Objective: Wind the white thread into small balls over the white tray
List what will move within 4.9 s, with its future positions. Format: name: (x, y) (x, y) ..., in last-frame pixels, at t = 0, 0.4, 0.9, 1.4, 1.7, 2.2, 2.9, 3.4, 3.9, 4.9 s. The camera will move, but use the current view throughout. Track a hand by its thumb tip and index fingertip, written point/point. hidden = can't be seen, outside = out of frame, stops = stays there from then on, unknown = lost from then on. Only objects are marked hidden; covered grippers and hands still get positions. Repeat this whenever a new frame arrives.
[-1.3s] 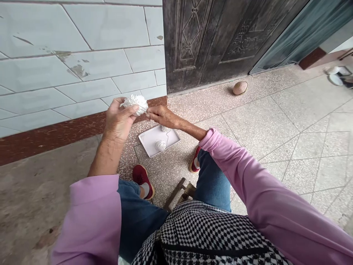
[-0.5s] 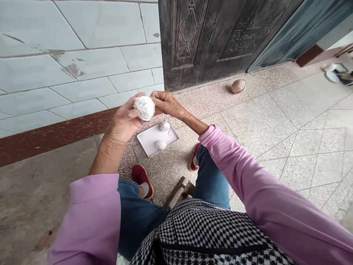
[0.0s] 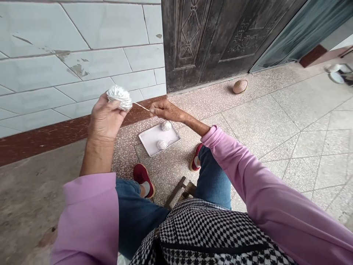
large white thread ball: (120, 98) (144, 112) (153, 108) (142, 102) (140, 105) (146, 106) (133, 104) (157, 121) (151, 109) (138, 108)
left hand: (122, 102)/(110, 95) (152, 120)/(142, 108) (154, 114)/(151, 100) (145, 104)/(138, 98) (141, 100)/(140, 103) (147, 98)/(145, 102) (136, 100)/(128, 104) (159, 122)/(156, 117) (154, 110)/(150, 104) (148, 112)/(142, 102)
right hand: (144, 109)/(151, 116) (137, 106)/(152, 113) (142, 97)/(157, 102) (132, 107)/(142, 108) (131, 113)/(136, 105) (135, 106)/(146, 106) (144, 117)/(146, 123) (145, 99)/(158, 107) (142, 100)/(156, 107) (140, 117)/(151, 121)

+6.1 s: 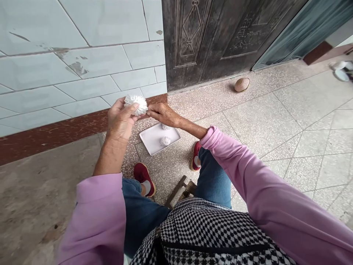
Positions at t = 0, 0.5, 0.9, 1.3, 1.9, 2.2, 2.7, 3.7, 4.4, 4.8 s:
large white thread ball: (136, 105) (142, 109) (154, 113) (149, 107) (137, 105) (145, 108) (152, 113) (154, 111) (138, 102) (157, 109)
left hand: (143, 104)/(129, 101) (152, 113)/(139, 107) (157, 116)/(151, 108) (151, 108)/(143, 100) (143, 102)/(126, 103) (153, 111)/(141, 105) (155, 113)/(149, 104) (158, 115)/(149, 106) (146, 102)/(137, 100) (159, 109)/(156, 103)
right hand: (146, 113)/(153, 118) (140, 104)/(151, 112) (142, 96)/(157, 104) (149, 100)/(155, 106) (144, 117)/(148, 124) (140, 105)/(155, 111) (142, 99)/(157, 105) (137, 90)/(157, 101) (141, 110)/(149, 117) (145, 90)/(163, 97)

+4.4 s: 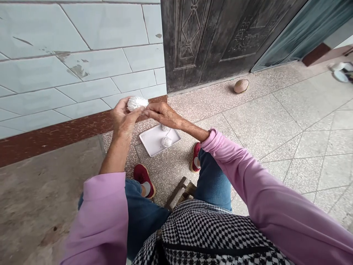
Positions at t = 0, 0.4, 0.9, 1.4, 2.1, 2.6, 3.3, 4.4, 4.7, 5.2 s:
large white thread ball: (137, 104) (157, 111) (156, 98) (149, 101) (159, 110) (159, 110) (143, 106) (133, 101) (152, 111) (155, 114)
left hand: (146, 104)/(137, 102) (159, 111)/(156, 105) (160, 100)/(154, 94) (159, 104)/(149, 98) (162, 108)/(161, 105) (163, 110)/(157, 107) (151, 105)/(144, 105) (146, 101)/(130, 97) (158, 118)/(152, 107) (157, 120)/(155, 101)
right hand: (140, 112)/(149, 118) (145, 92)/(162, 99) (159, 102)/(165, 107) (150, 104)/(161, 110) (147, 92)/(165, 97) (145, 89)/(164, 99) (135, 106)/(151, 113) (134, 113)/(147, 121) (143, 92)/(160, 101) (140, 93)/(159, 102)

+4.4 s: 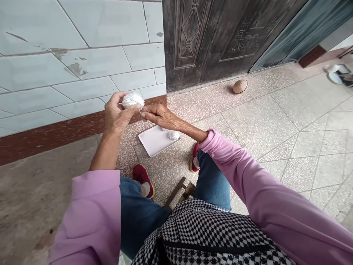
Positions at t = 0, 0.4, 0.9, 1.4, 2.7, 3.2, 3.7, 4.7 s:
large white thread ball: (133, 101) (152, 111) (155, 114) (141, 99) (151, 95) (147, 94) (146, 97) (143, 103)
left hand: (146, 101)/(130, 96) (158, 118)/(152, 107) (157, 120)/(155, 100) (147, 101)/(138, 96) (143, 83)/(147, 100) (151, 91)/(149, 94) unknown
right hand: (134, 113)/(147, 121) (143, 92)/(160, 100) (140, 93)/(159, 102) (144, 105)/(142, 104) unknown

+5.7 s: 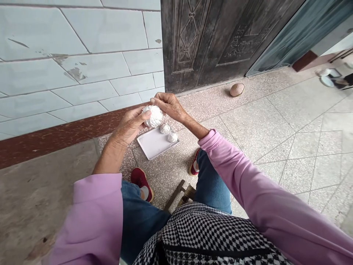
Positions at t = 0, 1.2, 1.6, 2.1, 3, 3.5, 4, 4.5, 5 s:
large white thread ball: (152, 116) (148, 113) (152, 107) (137, 102) (150, 112) (149, 110) (143, 106) (139, 110) (153, 112)
left hand: (153, 111)/(153, 111) (151, 112)/(148, 108) (155, 108)/(149, 102) (144, 103)/(131, 99) (152, 109)/(147, 107) (152, 112)/(147, 104) (143, 103)/(138, 103) (149, 111)/(134, 104) (155, 116)/(149, 106)
right hand: (140, 95)/(159, 105) (141, 91)/(156, 105) (152, 102)/(158, 109) (143, 119)/(147, 126) (140, 94)/(157, 104) (140, 91)/(156, 105) unknown

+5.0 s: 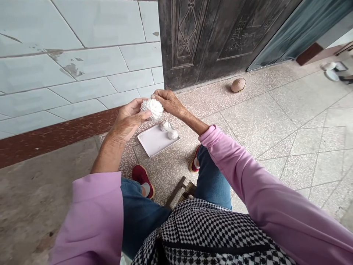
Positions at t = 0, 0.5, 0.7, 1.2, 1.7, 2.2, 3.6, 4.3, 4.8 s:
large white thread ball: (152, 109) (138, 102) (134, 100) (129, 100) (133, 105) (151, 113) (148, 110) (141, 103) (139, 100)
left hand: (154, 113)/(148, 103) (142, 104)/(131, 97) (140, 103)/(125, 97) (131, 98)/(121, 98) (142, 103)/(124, 100) (151, 110)/(149, 108) (150, 109)/(147, 106) (143, 106)/(137, 97) (140, 101)/(133, 97)
right hand: (140, 90)/(156, 102) (146, 104)/(152, 110) (143, 110)/(152, 116) (143, 118)/(147, 126) (140, 120)/(146, 125) (144, 90)/(156, 101) (143, 89)/(156, 104) (142, 100)/(151, 107) (134, 107)/(141, 106)

